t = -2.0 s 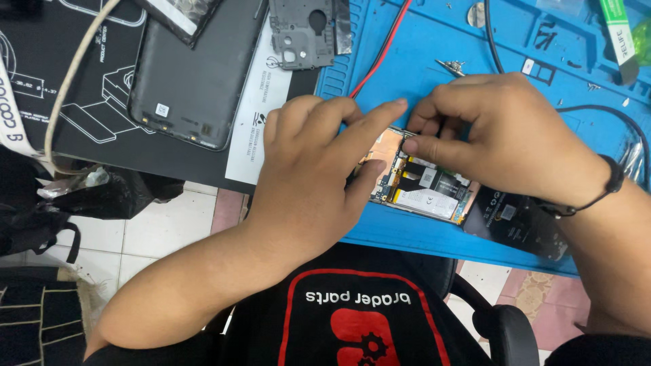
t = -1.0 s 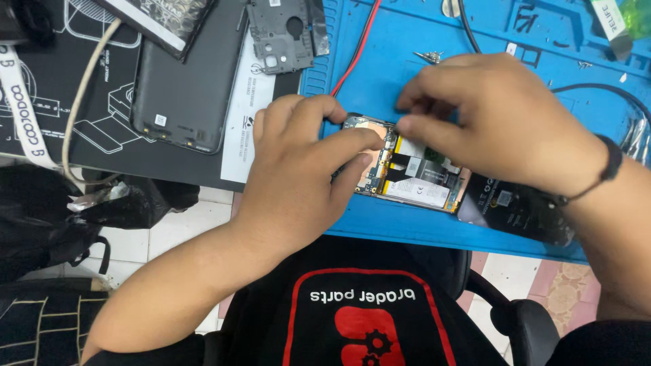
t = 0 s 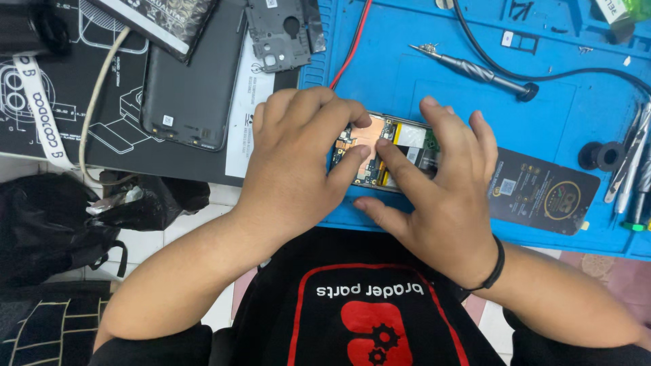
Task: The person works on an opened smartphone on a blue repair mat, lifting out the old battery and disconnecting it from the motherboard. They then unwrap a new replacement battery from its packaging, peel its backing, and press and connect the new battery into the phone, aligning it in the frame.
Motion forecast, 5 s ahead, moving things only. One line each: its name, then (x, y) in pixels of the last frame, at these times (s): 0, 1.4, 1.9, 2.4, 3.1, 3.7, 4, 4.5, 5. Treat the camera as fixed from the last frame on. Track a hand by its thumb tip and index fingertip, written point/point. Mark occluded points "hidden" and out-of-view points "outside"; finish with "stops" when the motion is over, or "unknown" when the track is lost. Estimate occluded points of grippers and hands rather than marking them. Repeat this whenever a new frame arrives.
opened smartphone with exposed battery: (397, 155) (412, 166) stops
left hand: (366, 149)/(363, 125) (345, 206)/(366, 160) (337, 206)/(362, 157) stops
right hand: (358, 208)/(381, 146) (385, 231)/(379, 217) (381, 206)/(369, 208) (383, 205)/(369, 207) (382, 200)/(372, 199) (383, 202)/(375, 196) (385, 203)/(377, 199) (384, 205)/(378, 203) (384, 206)/(378, 205)

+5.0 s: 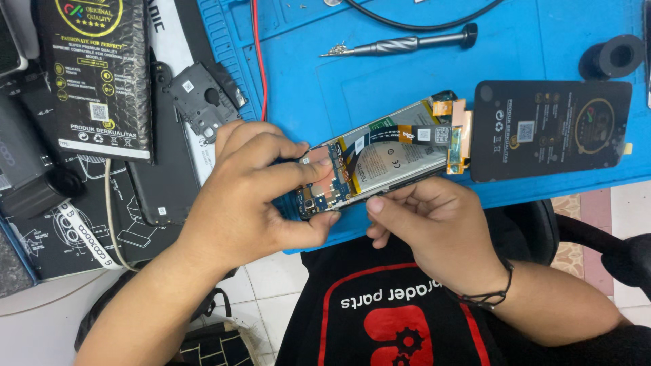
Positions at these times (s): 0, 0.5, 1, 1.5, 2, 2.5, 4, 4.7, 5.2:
black replacement screen with flex cable: (550, 130) (551, 129) (551, 128) (550, 130) (551, 131) (552, 130) (551, 130) (552, 130) (538, 141)
right hand: (379, 204)/(376, 204) (383, 201)/(377, 202) (384, 201)/(380, 198) (387, 205)/(380, 203) (386, 206)/(381, 207) (387, 208)/(381, 207) (386, 209)/(380, 207) (385, 210)/(381, 208) (449, 277)/(454, 225)

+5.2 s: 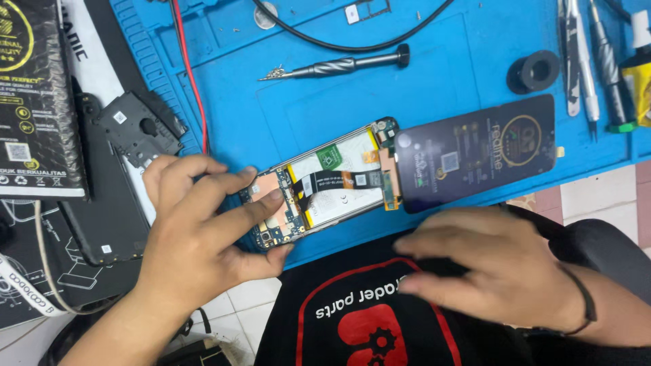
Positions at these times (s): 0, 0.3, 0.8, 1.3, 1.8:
left hand: (286, 254)/(274, 202) (279, 244)/(271, 199) (267, 240)/(263, 196) (278, 241)/(263, 183) (297, 269)/(221, 196)
right hand: (405, 289)/(406, 239) (459, 216)/(452, 123) (463, 206)/(450, 112) (459, 209)/(446, 112) (356, 241)/(282, 170)

